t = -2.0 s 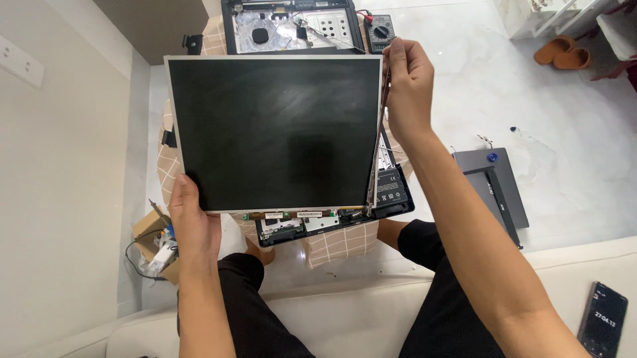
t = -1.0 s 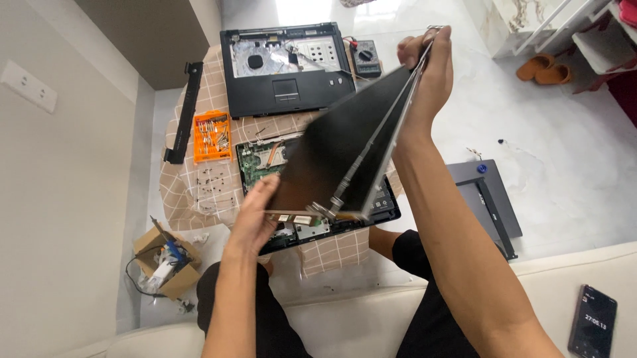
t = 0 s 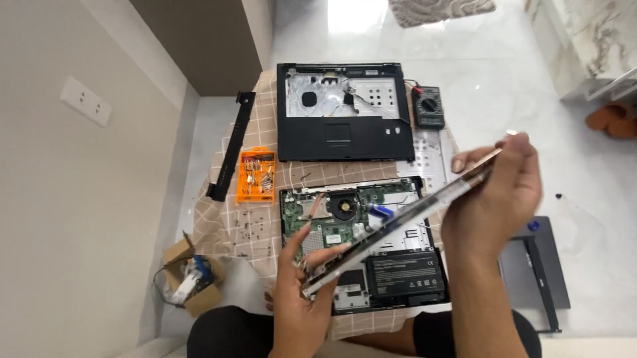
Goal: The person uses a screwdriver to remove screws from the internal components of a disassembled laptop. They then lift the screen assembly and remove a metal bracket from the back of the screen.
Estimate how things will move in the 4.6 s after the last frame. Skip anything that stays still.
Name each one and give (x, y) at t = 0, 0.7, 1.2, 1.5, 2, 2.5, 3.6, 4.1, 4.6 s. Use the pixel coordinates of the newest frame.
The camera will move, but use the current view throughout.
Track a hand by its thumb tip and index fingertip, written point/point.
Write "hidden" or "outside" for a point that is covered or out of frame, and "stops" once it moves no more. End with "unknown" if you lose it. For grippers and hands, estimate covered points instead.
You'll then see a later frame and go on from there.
laptop LCD screen panel: (403, 215) (396, 205) (385, 212) (387, 211) (372, 217) (370, 223) (386, 214) stops
thin metal hinge bracket: (408, 213) (400, 200) (390, 207) (392, 207) (374, 211) (370, 219) (384, 222) stops
left hand: (335, 269)/(308, 224) (346, 244)/(307, 208) (340, 243)/(335, 235) (335, 242)/(333, 234) (325, 250)/(320, 240) (319, 256)/(311, 249) (327, 262)/(308, 260) (330, 265)/(312, 263) (330, 262)/(323, 260)
right hand: (522, 136)/(502, 149) (506, 135)/(499, 154) (481, 144)/(491, 173) (467, 155)/(491, 170) (473, 147)/(455, 151) (475, 159)/(456, 161) (486, 165)/(480, 166) stops

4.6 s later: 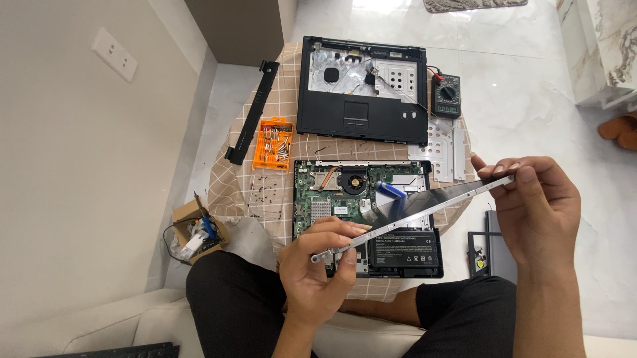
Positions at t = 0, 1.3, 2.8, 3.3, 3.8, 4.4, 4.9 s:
laptop LCD screen panel: (416, 209) (419, 226) hidden hidden (364, 251) (317, 161) (350, 200)
thin metal hinge bracket: (414, 217) (413, 221) hidden hidden (361, 220) (316, 169) (303, 156)
blue-handled screwdriver: (391, 191) (495, 166) (305, 191) (304, 193) (322, 172) (552, 109) (505, 169)
left hand: (353, 249)/(348, 245) (350, 267)/(334, 264) unknown
right hand: (523, 170)/(515, 176) (500, 188)/(504, 173) (289, 198)/(276, 197) (288, 200)/(275, 201) (303, 187)/(291, 183) (534, 112)/(532, 96) (491, 171)/(489, 155)

